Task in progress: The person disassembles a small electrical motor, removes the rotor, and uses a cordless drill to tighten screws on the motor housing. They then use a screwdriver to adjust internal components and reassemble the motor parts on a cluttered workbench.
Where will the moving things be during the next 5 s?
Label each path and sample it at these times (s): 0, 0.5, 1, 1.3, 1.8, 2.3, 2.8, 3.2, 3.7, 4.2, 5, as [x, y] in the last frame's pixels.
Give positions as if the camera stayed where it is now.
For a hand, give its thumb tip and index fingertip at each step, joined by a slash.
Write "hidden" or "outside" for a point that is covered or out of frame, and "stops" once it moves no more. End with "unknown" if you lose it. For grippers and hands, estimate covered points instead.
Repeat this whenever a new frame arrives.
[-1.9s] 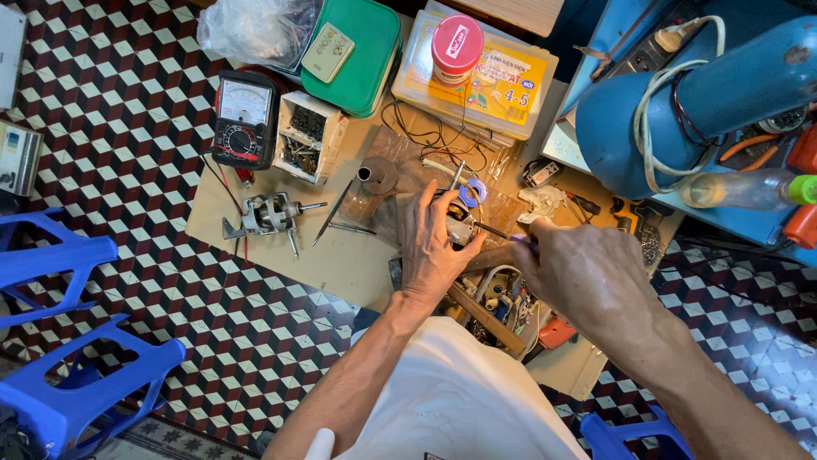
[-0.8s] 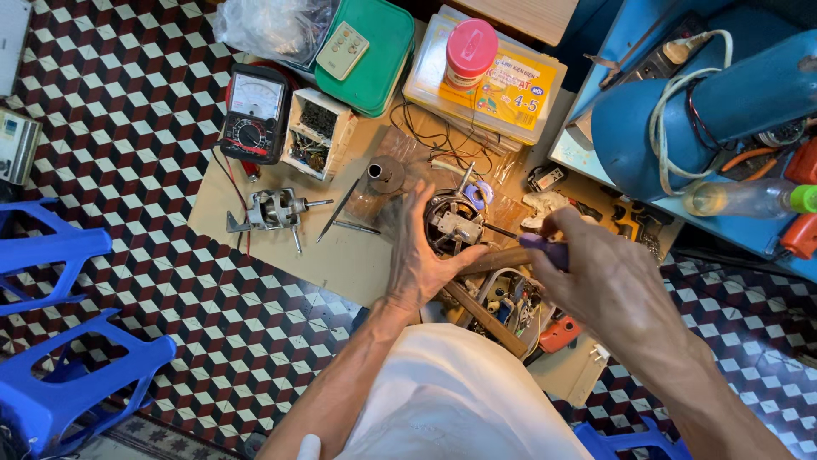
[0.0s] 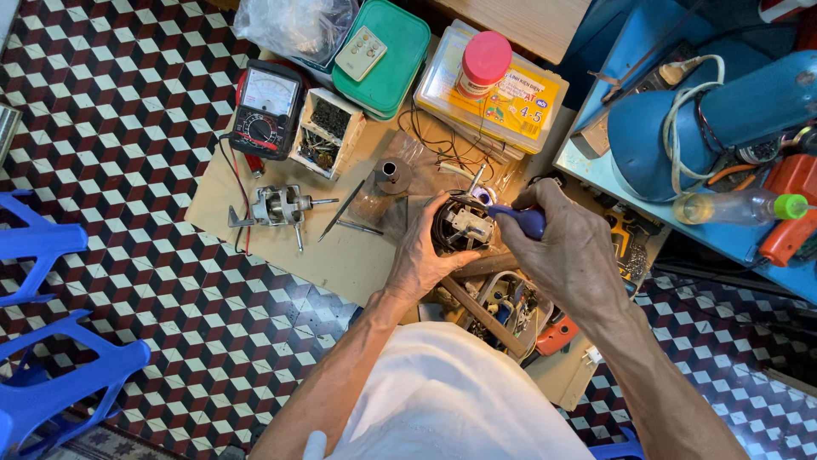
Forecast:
purple-handled screwdriver: [508, 215] [508, 217] [507, 216] [505, 216] [505, 216] [502, 218] [494, 212] [496, 206] [519, 274] [518, 267] [503, 263]
right hand: [498, 222]/[520, 209] [498, 223]/[517, 214] [496, 228]/[518, 214] [498, 225]/[519, 215] [495, 228]/[515, 212] [494, 232]/[512, 213] [481, 220]/[505, 211] [480, 222]/[508, 188] [513, 288]/[536, 281] [511, 281]/[531, 271] [489, 274]/[520, 274]

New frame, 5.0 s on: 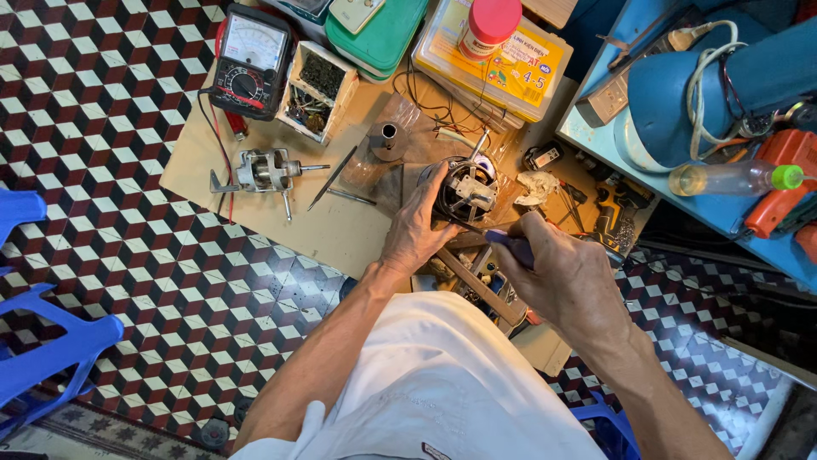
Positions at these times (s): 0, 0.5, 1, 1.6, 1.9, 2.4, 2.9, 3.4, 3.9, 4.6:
purple-handled screwdriver: [500, 239] [507, 244] [596, 240] [562, 209] stops
small hammer with flat wooden handle: [470, 277] [470, 277] [470, 277] [468, 274] [468, 258] [474, 249] stops
small gray square cover: hidden hidden [434, 297] [441, 284] [459, 268] [449, 282] [432, 285] stops
left hand: [462, 229]/[443, 163] [462, 232]/[444, 162] [411, 311]/[403, 302] [455, 293]/[433, 274] [475, 283]/[454, 263] [459, 301]/[449, 274] [465, 238]/[447, 157] [459, 226]/[449, 153] [474, 230]/[472, 158] [454, 171]/[443, 160]
right hand: [495, 249]/[527, 248] [505, 263]/[527, 253] [596, 255]/[599, 243] [497, 312]/[509, 286] [512, 287]/[517, 275] [523, 266]/[532, 253] [475, 213]/[494, 209] [476, 192]/[490, 208] [507, 250]/[515, 253] [544, 269]/[532, 263]

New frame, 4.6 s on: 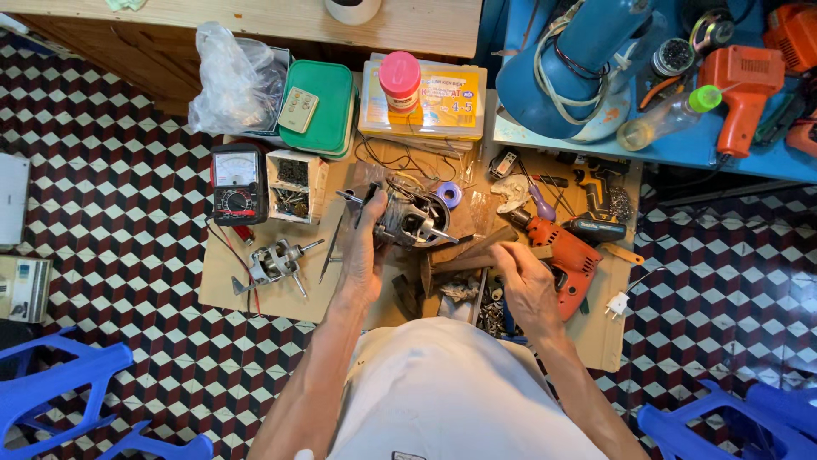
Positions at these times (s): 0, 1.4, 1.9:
small electric motor with black windings: [406, 217] [430, 218] [431, 213]
left hand: [378, 200]/[380, 195] [440, 238]/[425, 199] [442, 225]/[432, 189]
right hand: [499, 251]/[494, 250] [462, 242]/[469, 233] [461, 269]/[468, 263]

